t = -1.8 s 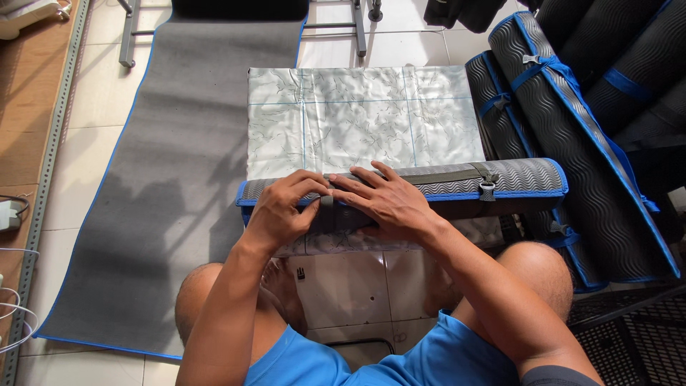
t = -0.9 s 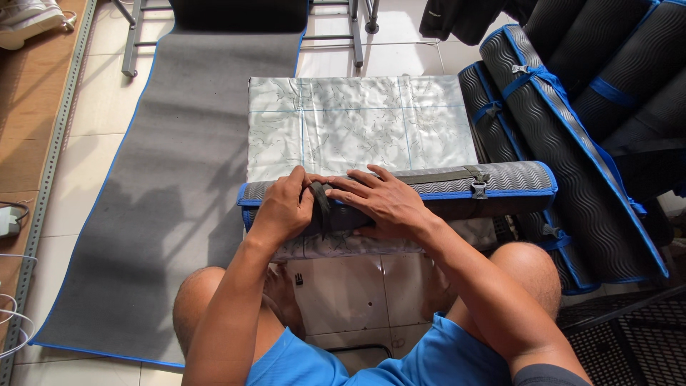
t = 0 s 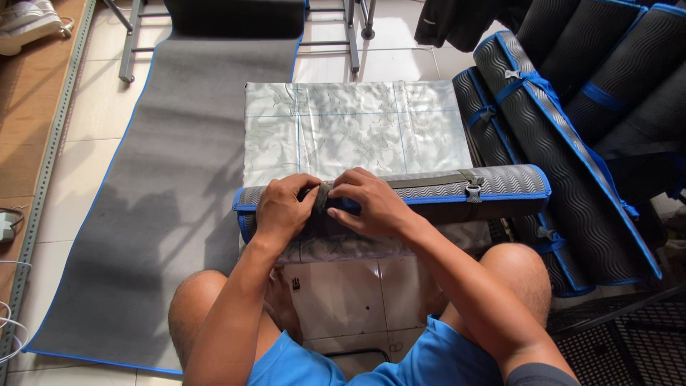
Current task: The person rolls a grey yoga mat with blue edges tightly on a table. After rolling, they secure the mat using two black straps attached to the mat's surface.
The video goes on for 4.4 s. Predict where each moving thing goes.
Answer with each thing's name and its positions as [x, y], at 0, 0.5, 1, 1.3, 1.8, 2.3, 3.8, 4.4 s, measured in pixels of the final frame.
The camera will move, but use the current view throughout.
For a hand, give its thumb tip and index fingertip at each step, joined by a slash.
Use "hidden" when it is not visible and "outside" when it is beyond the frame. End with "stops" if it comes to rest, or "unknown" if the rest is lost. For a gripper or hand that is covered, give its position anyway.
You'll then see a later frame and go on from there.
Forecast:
dark strap with buckle: [323, 197] [334, 199] [339, 190] [335, 189] [328, 188] [327, 180] [325, 194] [321, 194]
left hand: [318, 187]/[321, 186] [320, 187]/[321, 184] [337, 222]/[325, 198] [329, 202]/[325, 195] [326, 211]/[321, 202] [328, 206]/[325, 198] [321, 182]/[316, 181] [323, 178]/[320, 179]
right hand: [333, 214]/[331, 201] [331, 189]/[324, 180] [332, 180]/[324, 178] [331, 176]/[323, 175] [334, 179]/[330, 179] [333, 167]/[330, 172] [344, 199]/[351, 198] [329, 214]/[329, 210]

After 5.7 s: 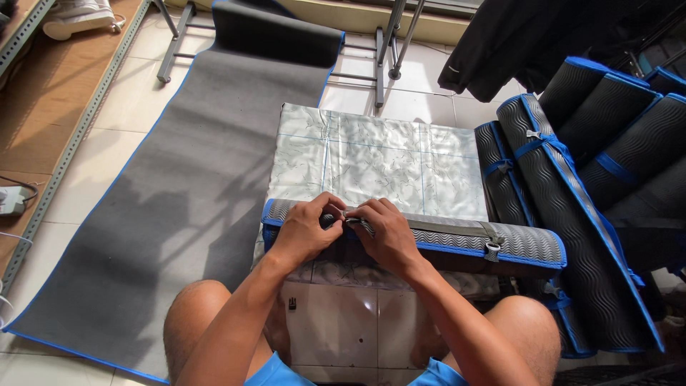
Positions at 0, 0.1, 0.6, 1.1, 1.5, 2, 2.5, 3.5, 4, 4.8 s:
left hand: [342, 223]/[344, 210] [344, 221]/[345, 213] [343, 220]/[339, 221] [356, 233]/[347, 224] [351, 228]/[347, 229] [354, 228]/[348, 230] [346, 228]/[350, 226] [356, 218]/[350, 214] [356, 222]/[353, 219] [352, 231]/[356, 228]
right hand: [354, 226]/[349, 217] [353, 225]/[350, 216] [352, 220]/[352, 213] [358, 222]/[356, 214] [357, 221]/[354, 213] [355, 233]/[359, 225] [353, 228]/[359, 225] [363, 221]/[366, 220] stops

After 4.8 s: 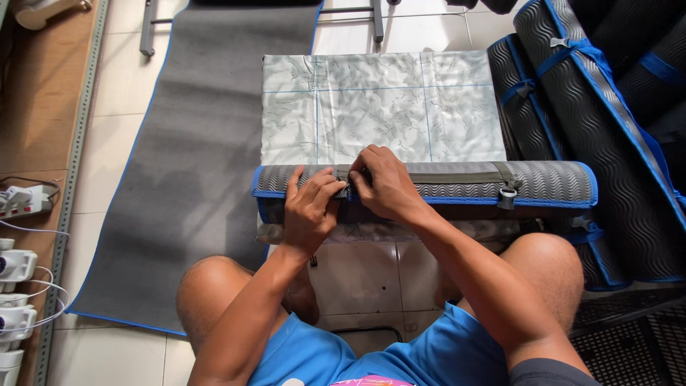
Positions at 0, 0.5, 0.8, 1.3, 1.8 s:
left hand: [341, 189]/[344, 186] [348, 192]/[346, 181] [349, 193]/[347, 183] [332, 177]/[326, 156] [359, 236]/[352, 150]
right hand: [353, 175]/[357, 174] [354, 178]/[355, 174] [353, 175]/[357, 173] [376, 222]/[382, 164] [406, 227]/[400, 154]

